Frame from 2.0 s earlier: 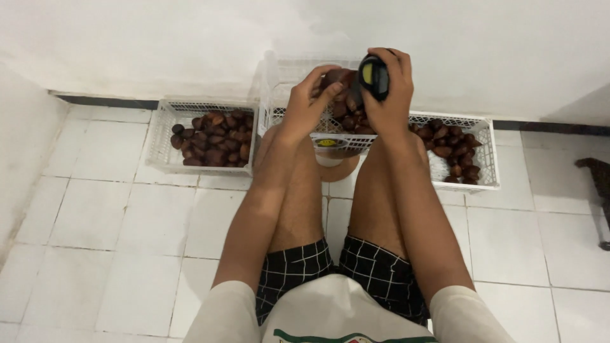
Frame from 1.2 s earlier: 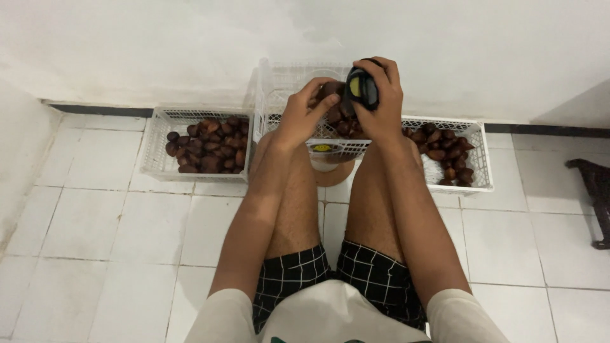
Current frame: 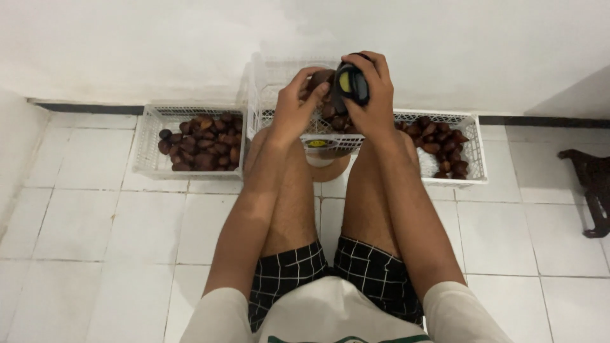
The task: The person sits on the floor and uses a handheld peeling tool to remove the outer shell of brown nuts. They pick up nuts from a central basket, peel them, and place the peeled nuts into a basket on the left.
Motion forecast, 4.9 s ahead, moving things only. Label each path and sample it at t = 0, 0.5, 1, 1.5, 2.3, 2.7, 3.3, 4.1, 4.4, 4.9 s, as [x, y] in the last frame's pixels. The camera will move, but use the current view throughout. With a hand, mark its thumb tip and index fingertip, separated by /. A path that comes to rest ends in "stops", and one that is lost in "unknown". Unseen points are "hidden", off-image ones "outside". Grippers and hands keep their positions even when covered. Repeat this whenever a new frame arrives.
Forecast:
grey and yellow folded cloth: [350, 85] [354, 84] [358, 80] [359, 81] [364, 76] [359, 79] [364, 76] stops
right hand: [351, 90]/[344, 58] [349, 84]/[347, 58] [354, 84]/[354, 54] [355, 84]/[353, 54] [361, 80]/[361, 53] [361, 87]/[357, 54] [362, 82]/[360, 51] [361, 86]/[358, 52] [356, 86]/[356, 47] [358, 80]/[358, 48]

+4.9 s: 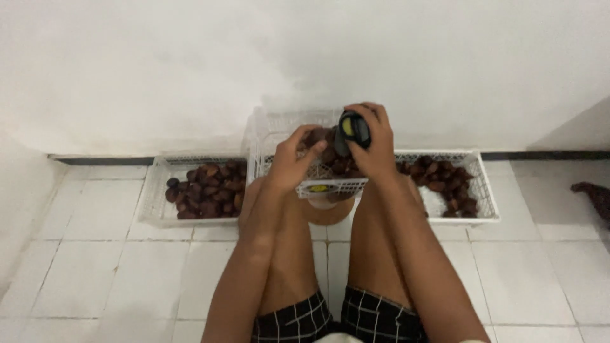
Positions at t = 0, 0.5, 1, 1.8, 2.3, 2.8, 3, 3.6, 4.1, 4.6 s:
brown snake fruit: [319, 139] [313, 142] [314, 141] [311, 141] [314, 138] [312, 138] [312, 138] [315, 130] [321, 125] [324, 127]
left hand: [325, 140]/[322, 128] [321, 142]/[315, 129] [320, 142]/[314, 130] [319, 147]/[315, 131] [322, 145]/[315, 127] [321, 143]/[314, 125] [321, 144]/[315, 127] [319, 137]/[315, 122] [327, 131]/[325, 112] [332, 138]/[333, 111]

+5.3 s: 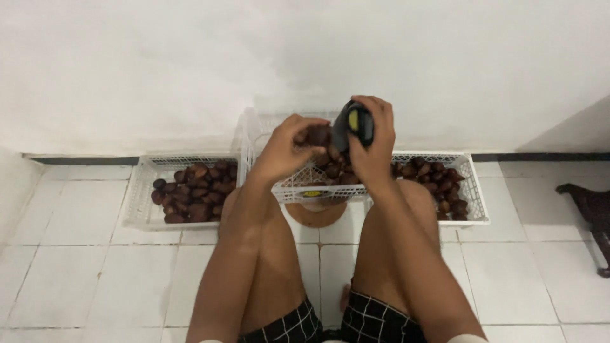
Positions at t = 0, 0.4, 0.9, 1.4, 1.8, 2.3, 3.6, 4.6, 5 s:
grey and yellow folded cloth: [354, 125] [348, 131] [355, 128] [355, 132] [349, 134] [361, 127] [352, 126] [341, 125] [328, 137]
brown snake fruit: [319, 135] [318, 139] [327, 136] [322, 139] [321, 141] [328, 137] [317, 130] [299, 122] [293, 127]
left hand: [328, 150]/[328, 122] [332, 151]/[331, 122] [331, 152]/[329, 123] [329, 154]/[328, 125] [331, 154]/[330, 127] [332, 152]/[330, 127] [343, 133]/[332, 122] [333, 128]/[309, 111] [325, 132]/[310, 118]
right hand: [351, 129]/[351, 101] [348, 127]/[348, 99] [353, 119]/[357, 100] [353, 129]/[353, 102] [357, 132]/[357, 103] [361, 126]/[363, 103] [362, 112]/[358, 91] [341, 131]/[364, 121] [337, 135]/[334, 119]

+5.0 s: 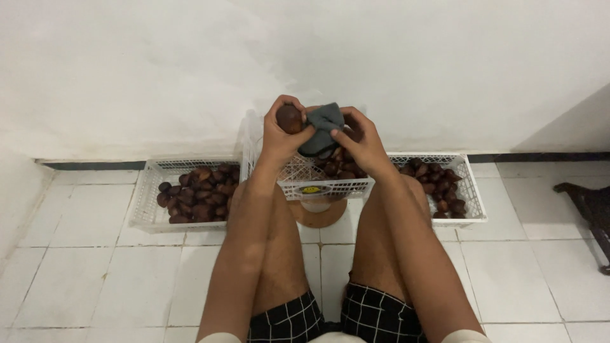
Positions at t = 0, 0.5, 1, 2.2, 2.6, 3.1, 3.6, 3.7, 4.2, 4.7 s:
grey and yellow folded cloth: [322, 129] [328, 133] [330, 133] [331, 136] [333, 134] [326, 120] [344, 113] [342, 113] [355, 111] [347, 115]
brown snake fruit: [290, 119] [302, 123] [288, 121] [296, 128] [297, 125] [280, 116] [296, 119] [294, 120] [318, 116] [321, 129]
left hand: [319, 124]/[305, 111] [333, 131]/[313, 116] [308, 136]/[295, 116] [324, 138]/[309, 134] [329, 140]/[311, 129] [316, 113]/[297, 116] [332, 115]/[312, 119] [329, 112]/[310, 117] [324, 126]/[322, 102] [334, 141]/[325, 123]
right hand: [330, 127]/[328, 112] [334, 123]/[334, 124] [350, 114]/[342, 116] [322, 153]/[327, 107] [332, 140]/[329, 117] [328, 131]/[342, 95] [364, 115]/[350, 95] [343, 118]/[351, 95] [347, 124]/[374, 77] [340, 125]/[340, 95]

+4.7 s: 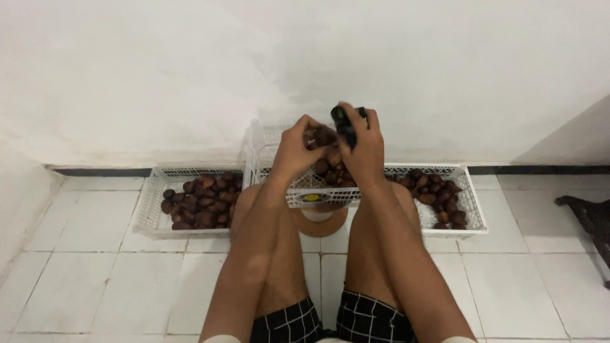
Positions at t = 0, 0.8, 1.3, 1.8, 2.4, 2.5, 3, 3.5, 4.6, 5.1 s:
grey and yellow folded cloth: [346, 124] [364, 128] [355, 135] [357, 140] [347, 139] [357, 130] [326, 137] [343, 128] [337, 127] [328, 133]
brown snake fruit: [321, 137] [325, 144] [327, 150] [327, 147] [328, 145] [334, 144] [316, 146] [316, 140] [312, 136] [299, 138]
left hand: [334, 149]/[325, 132] [336, 161]/[321, 139] [338, 167]/[321, 147] [336, 153]/[324, 137] [332, 131]/[337, 132] [332, 131]/[339, 134] [320, 121]/[319, 131] [305, 120]/[304, 132] [318, 148]/[311, 125] [288, 127]/[304, 130]
right hand: [339, 133]/[339, 105] [359, 131]/[359, 111] [350, 144]/[346, 121] [349, 138]/[349, 119] [340, 139]/[343, 119] [349, 130]/[356, 111] [317, 139]/[321, 119] [337, 128]/[343, 110] [331, 126]/[336, 108] [318, 132]/[322, 113]

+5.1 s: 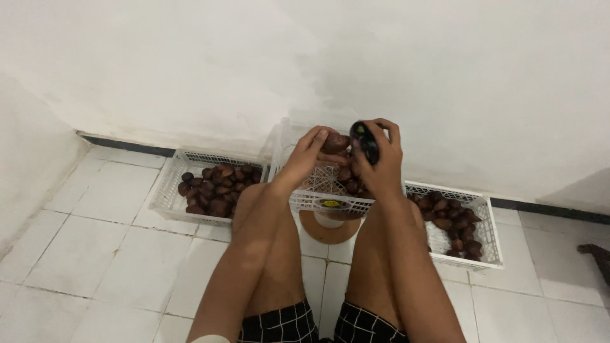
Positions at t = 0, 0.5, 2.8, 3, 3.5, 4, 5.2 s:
grey and yellow folded cloth: [365, 142] [348, 159] [383, 176] [384, 174] [386, 159] [394, 159] [409, 146]
brown snake fruit: hidden hidden [356, 167] [356, 167] [350, 168] [372, 132] [362, 123]
left hand: [326, 130]/[340, 135] [338, 136]/[342, 139] [257, 91]/[268, 83] [325, 104]/[334, 101] [349, 182]/[363, 160] [372, 146]/[374, 125] [363, 120]/[367, 105]
right hand: [355, 140]/[362, 121] [334, 162]/[341, 138] [377, 183]/[376, 160] [375, 179]/[377, 158] [377, 167]/[381, 144] [386, 163]/[390, 143] [412, 135]/[414, 126]

